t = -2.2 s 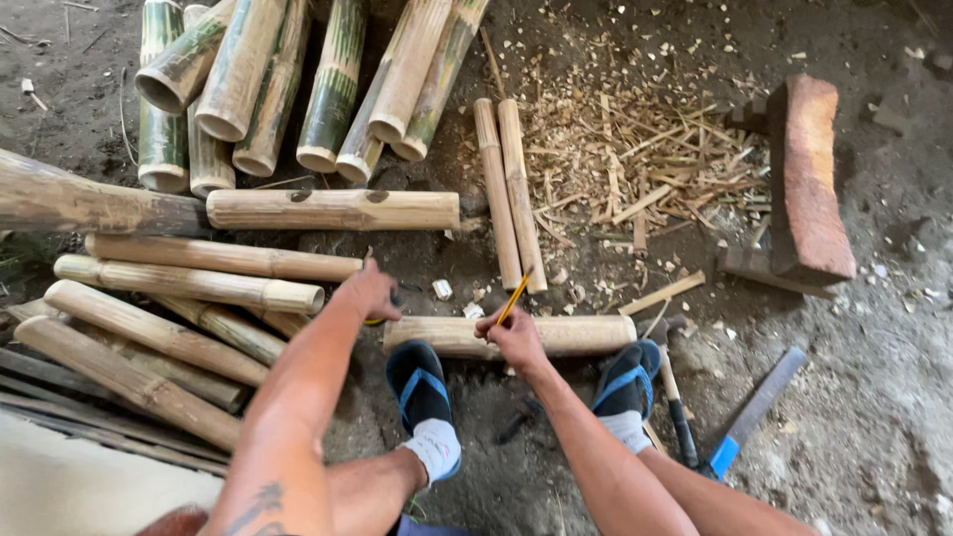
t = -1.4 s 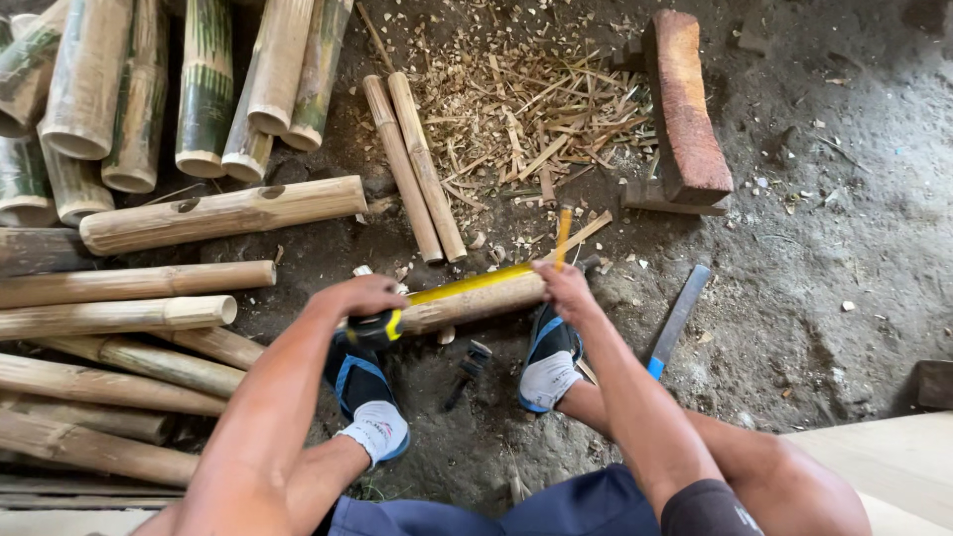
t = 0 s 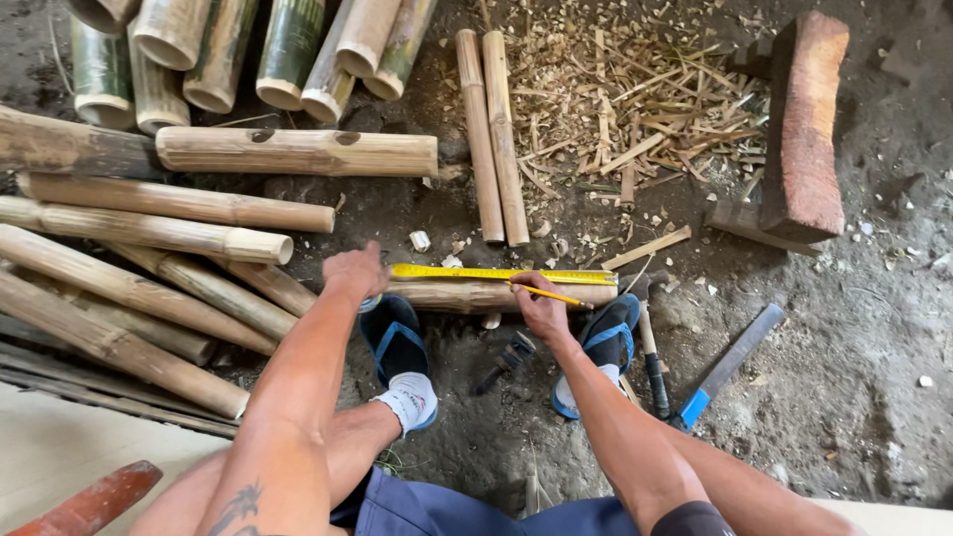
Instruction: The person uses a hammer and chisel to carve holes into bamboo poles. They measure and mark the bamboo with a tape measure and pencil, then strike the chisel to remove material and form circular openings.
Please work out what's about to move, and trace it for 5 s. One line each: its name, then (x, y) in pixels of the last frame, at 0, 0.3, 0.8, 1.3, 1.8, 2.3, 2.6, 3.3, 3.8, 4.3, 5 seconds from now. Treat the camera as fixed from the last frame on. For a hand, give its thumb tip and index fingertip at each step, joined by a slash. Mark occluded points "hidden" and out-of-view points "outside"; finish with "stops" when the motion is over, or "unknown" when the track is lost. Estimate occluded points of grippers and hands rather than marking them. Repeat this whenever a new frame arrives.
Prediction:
yellow and black tape measure: (369, 296) (439, 309) (450, 315) (449, 316) (454, 320) (440, 323) (469, 323) (462, 332) (422, 316) (445, 323) (440, 320)
yellow pencil: (551, 295) (549, 291) (539, 290) (537, 294) (572, 296) (563, 305) (524, 303) (520, 311) (559, 282) (533, 295) (536, 293)
left hand: (392, 269)/(372, 247) (464, 280)/(436, 260) (466, 284)/(445, 271) (465, 282)/(444, 271) (474, 285)/(446, 268) (451, 285)/(435, 276) (495, 284)/(477, 289) (498, 316)/(475, 258) (440, 285)/(428, 269) (460, 285)/(444, 271) (459, 291)/(443, 285)
right hand: (516, 286)/(515, 281) (514, 287)/(514, 282) (503, 288)/(512, 287) (501, 291)/(510, 291) (568, 281)/(573, 276) (549, 291)/(551, 287) (495, 296)/(489, 283) (484, 308)/(478, 294) (530, 281)/(537, 275) (519, 284)/(522, 277) (520, 282)/(523, 273)

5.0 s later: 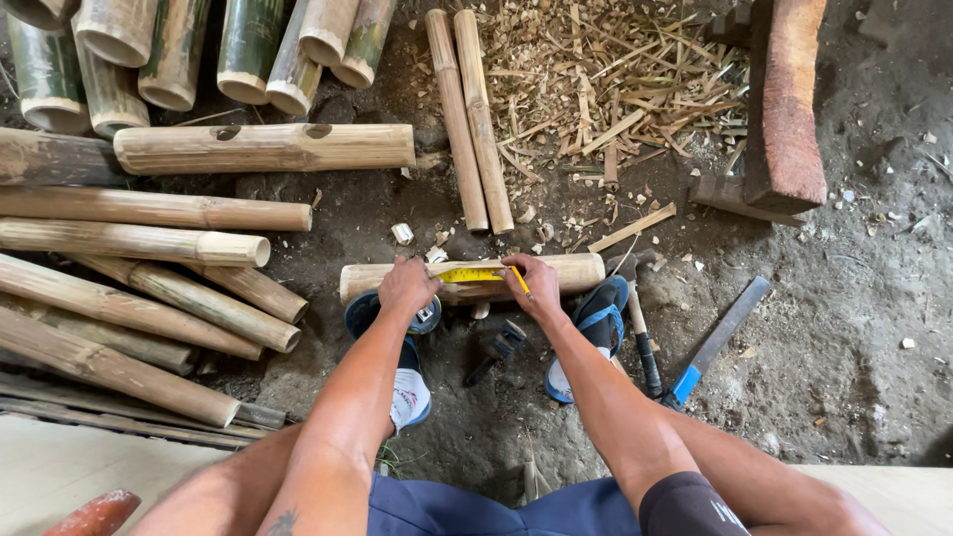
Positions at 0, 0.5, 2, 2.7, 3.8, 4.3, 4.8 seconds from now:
yellow and black tape measure: (424, 314) (425, 315) (430, 315) (429, 313) (429, 302) (429, 301) (423, 276)
yellow pencil: (520, 280) (521, 283) (534, 245) (495, 297) (501, 285) (498, 282) (490, 294)
left hand: (441, 283)/(424, 278) (442, 285)/(426, 280) (447, 286)/(422, 275) (445, 283)/(422, 272) (435, 270)/(423, 267) (434, 268)/(423, 265) (422, 242)/(407, 238)
right hand: (503, 270)/(505, 260) (506, 270)/(504, 261) (508, 269)/(519, 263) (467, 293)/(469, 285) (465, 282)/(473, 279) (464, 279)/(473, 280) (473, 300)/(474, 262)

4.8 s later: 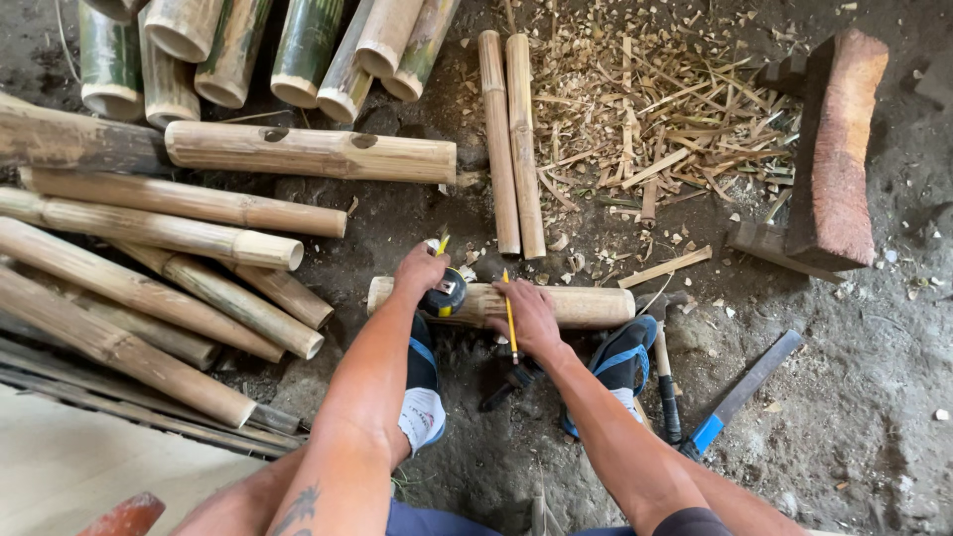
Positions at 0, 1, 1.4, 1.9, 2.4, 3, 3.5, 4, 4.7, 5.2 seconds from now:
yellow and black tape measure: (444, 292) (436, 198) stops
yellow pencil: (511, 317) (517, 309) (525, 285) (505, 271) (529, 336) (528, 385) (504, 351) (479, 330) (470, 330) (506, 320)
thin tan bamboo tube: (499, 143) (499, 143) (499, 143) (496, 138) (489, 208) (495, 175) (503, 194) (487, 227) (483, 245) (495, 279)
left hand: (445, 257)/(430, 251) (465, 335)/(474, 282) (468, 342)/(476, 284) (466, 326)/(474, 281) (487, 272)/(493, 255) (545, 213)/(499, 177) (564, 247)/(521, 196) (533, 281)/(493, 235) (533, 298)/(496, 250) (534, 305)/(502, 258)
right hand: (492, 321)/(498, 283) (512, 336)/(502, 285) (501, 291)/(506, 254) (511, 254)/(523, 237) (507, 320)/(512, 311) (503, 365)/(526, 337) (491, 333)/(496, 301) (487, 309)/(479, 288) (482, 307)/(482, 284) (492, 294)/(498, 279)

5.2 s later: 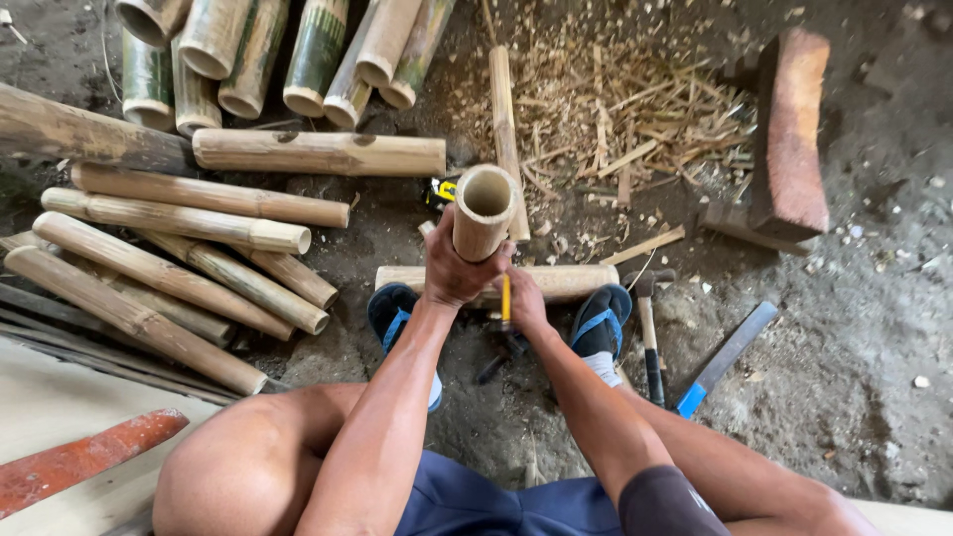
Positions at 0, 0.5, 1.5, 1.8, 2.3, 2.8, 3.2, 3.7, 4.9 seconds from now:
yellow pencil: (506, 299) (485, 322) (517, 284) (519, 276) (477, 245) (437, 217) (465, 230) (500, 248) (555, 252)
thin tan bamboo tube: (481, 223) (490, 215) (494, 210) (493, 195) (499, 172) (493, 156) (481, 146) (482, 150) (503, 142)
left hand: (513, 242)/(486, 206) (513, 238)/(487, 198) (514, 234)/(487, 192) (510, 223)/(483, 184) (505, 199)/(478, 164) (507, 177)/(481, 145) (508, 172)/(481, 146) (511, 173)/(485, 144) (515, 277)/(511, 280)
right hand: (493, 275)/(498, 263) (472, 319)/(472, 308) (494, 280)/(487, 279) (495, 270)/(492, 278) (466, 205)/(476, 188) (456, 208)/(463, 184) (464, 249)/(462, 219) (486, 252)/(494, 261) (560, 272)/(562, 270)

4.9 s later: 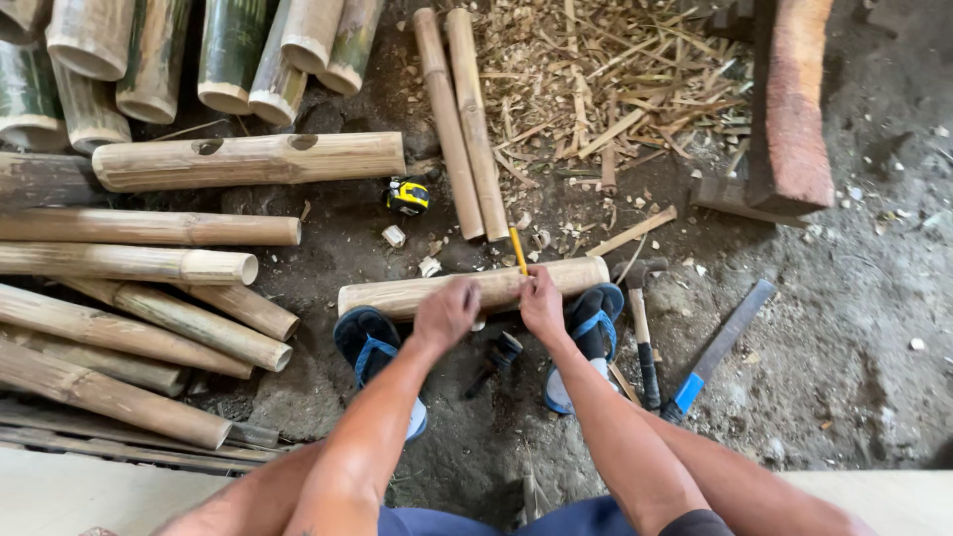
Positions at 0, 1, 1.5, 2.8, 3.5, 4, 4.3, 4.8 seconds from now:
yellow pencil: (518, 250) (567, 225) stops
chisel with black-wrapped handle: (493, 363) (532, 289) (520, 288) (356, 245) (391, 260) (398, 262) (407, 267) (415, 264)
claw hammer: (642, 333) (652, 319) (685, 318) (465, 308) (483, 293) (489, 293) (524, 317) (540, 342)
left hand: (475, 292)/(472, 292) (555, 301)/(534, 284) (542, 298)/(529, 288) (365, 229)/(343, 235) (399, 247)/(385, 245) (414, 265)/(397, 256) (424, 267)/(410, 256) (433, 266)/(424, 257)
right hand: (524, 279)/(526, 275) (632, 304)/(644, 295) (655, 302)/(683, 296) (468, 328)/(470, 276) (495, 311)/(491, 274) (507, 298)/(494, 273) (519, 306)/(526, 284) (528, 319)/(540, 315)

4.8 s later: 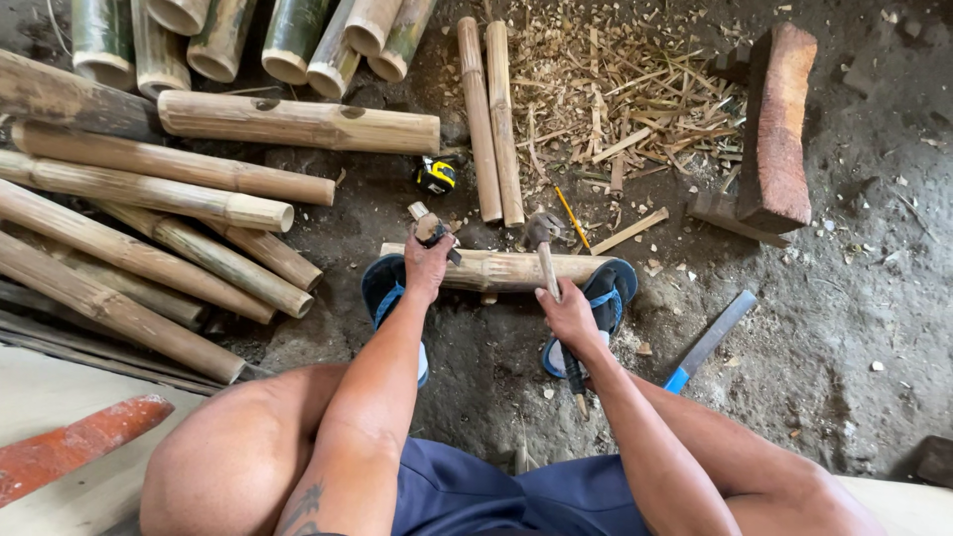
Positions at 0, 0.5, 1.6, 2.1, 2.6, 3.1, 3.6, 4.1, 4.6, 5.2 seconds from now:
chisel with black-wrapped handle: (433, 235) (435, 235) (445, 245) (434, 245) (432, 248) (430, 246) (462, 232) (454, 240) (500, 240) (520, 272)
claw hammer: (554, 298) (552, 293) (462, 182) (412, 136) (389, 144) (482, 230) (540, 329) (547, 337) (565, 345) (587, 317)
left hand: (452, 236)/(445, 227) (453, 235)/(444, 225) (462, 253)/(456, 236) (455, 246)/(447, 233) (456, 251)/(443, 237) (454, 238)/(436, 230) (477, 226)/(472, 223) (473, 236)/(448, 225) (515, 250)/(513, 231) (522, 295)/(536, 270)
right hand: (537, 290)/(547, 290) (533, 288)/(539, 283) (481, 214)/(488, 192) (449, 193)/(453, 175) (436, 192)/(438, 191) (495, 257)/(503, 246) (533, 332)/(534, 326) (536, 340)/(536, 336) (552, 343)/(553, 337) (576, 318)/(581, 312)

